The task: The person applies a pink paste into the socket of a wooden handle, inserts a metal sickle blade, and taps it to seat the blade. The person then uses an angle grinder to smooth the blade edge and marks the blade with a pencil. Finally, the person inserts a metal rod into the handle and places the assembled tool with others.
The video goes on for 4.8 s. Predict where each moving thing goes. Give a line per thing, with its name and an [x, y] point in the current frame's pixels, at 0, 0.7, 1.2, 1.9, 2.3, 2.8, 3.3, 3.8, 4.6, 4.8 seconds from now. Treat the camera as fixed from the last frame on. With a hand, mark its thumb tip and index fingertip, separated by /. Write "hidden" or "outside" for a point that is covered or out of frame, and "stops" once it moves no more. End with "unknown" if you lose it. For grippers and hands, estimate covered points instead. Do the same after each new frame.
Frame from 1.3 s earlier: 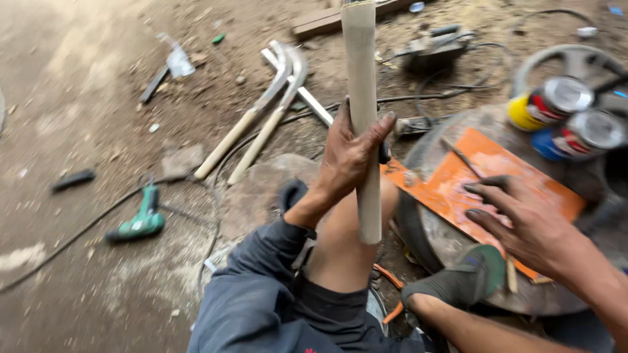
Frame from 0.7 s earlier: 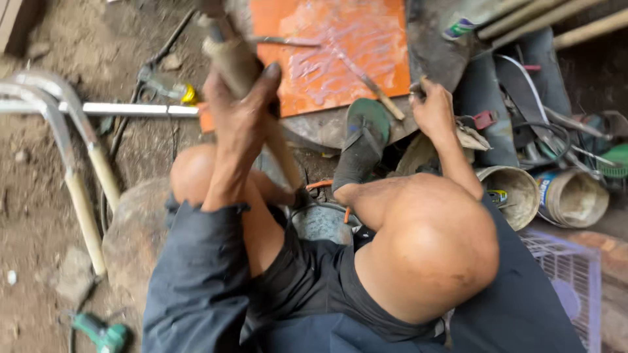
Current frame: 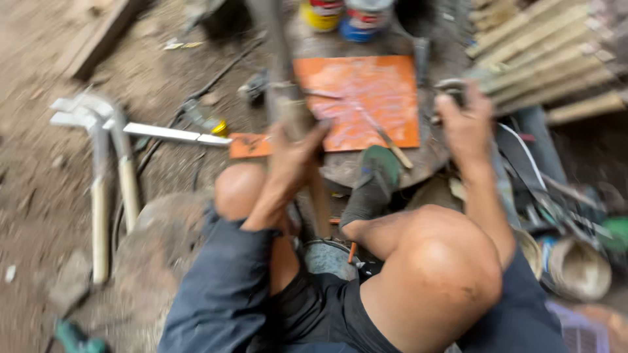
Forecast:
sickle with wooden handle and metal ferrule: [292, 112] [344, 116] [352, 117] [356, 118] [332, 119] [340, 117] [362, 150] [356, 187] [325, 181] [348, 185]
short yellow pencil: [425, 149] [406, 148] [412, 147] [412, 144] [411, 149] stops
left hand: [329, 124]/[319, 130] [367, 158]/[367, 147] [371, 165]/[370, 152] [370, 163]/[373, 148] [361, 149]/[350, 145] [355, 144]/[348, 125] [381, 162]/[370, 127] [385, 185]/[373, 161] [333, 170]/[336, 156] [344, 150]/[350, 143]
right hand: [438, 101]/[448, 89] [383, 135]/[388, 127] [387, 133]/[393, 127] [387, 124]/[391, 123] [455, 88]/[468, 76] [416, 113]/[424, 115] outside/[413, 67] [419, 60]/[396, 120] [422, 183]/[418, 187] [391, 218]/[390, 219]

